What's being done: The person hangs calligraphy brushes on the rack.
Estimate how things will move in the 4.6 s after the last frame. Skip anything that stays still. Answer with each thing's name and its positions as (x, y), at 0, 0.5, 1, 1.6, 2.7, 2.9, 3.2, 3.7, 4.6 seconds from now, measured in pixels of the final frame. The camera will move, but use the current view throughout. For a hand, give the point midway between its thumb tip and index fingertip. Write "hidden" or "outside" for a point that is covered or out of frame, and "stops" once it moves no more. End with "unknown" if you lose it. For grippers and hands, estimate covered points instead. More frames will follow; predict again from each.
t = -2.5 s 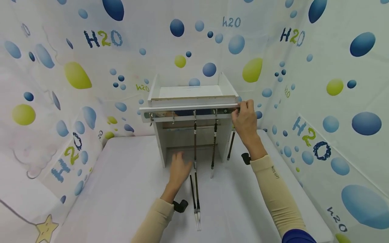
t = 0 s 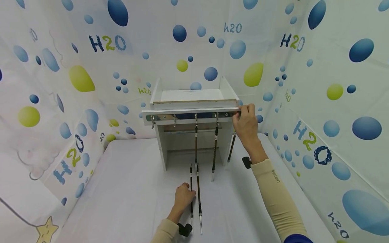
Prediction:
dark calligraphy brush with white tip: (191, 196) (190, 194) (187, 189) (186, 183) (177, 167) (176, 167) (175, 166) (174, 167) (173, 164)
left hand: (187, 189) (186, 187) (183, 184) (182, 178) (173, 164) (172, 163) (172, 162) stops

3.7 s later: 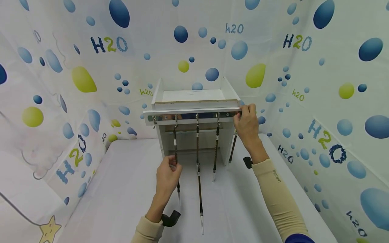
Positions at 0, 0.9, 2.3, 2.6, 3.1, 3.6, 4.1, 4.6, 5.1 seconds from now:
dark calligraphy brush with white tip: (177, 165) (176, 162) (178, 153) stops
left hand: (173, 161) (172, 159) (174, 156) (174, 154) (174, 152) (174, 152) (175, 151) (175, 154) (183, 170)

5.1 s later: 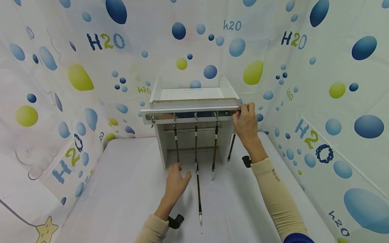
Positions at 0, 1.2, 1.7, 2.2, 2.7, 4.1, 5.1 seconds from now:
brown calligraphy brush with white tip: (199, 196) (199, 196) (199, 195) (200, 196) (200, 196) (198, 189) (187, 177)
left hand: (181, 168) (194, 190) (195, 193) (195, 194) (195, 194) (195, 188) (182, 179)

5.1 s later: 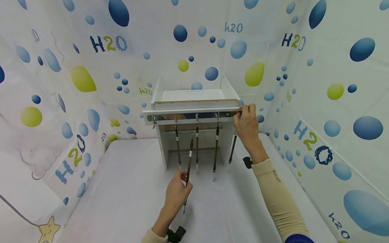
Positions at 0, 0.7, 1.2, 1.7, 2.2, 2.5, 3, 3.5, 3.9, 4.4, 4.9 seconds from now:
brown calligraphy brush with white tip: (188, 177) (174, 169) (164, 167) (159, 167) (158, 165) (158, 165) (158, 165) (159, 163) (159, 159) (159, 157) (159, 155)
left hand: (183, 179) (169, 172) (160, 170) (155, 171) (154, 169) (154, 168) (154, 169) (154, 167) (155, 164) (155, 161) (155, 160)

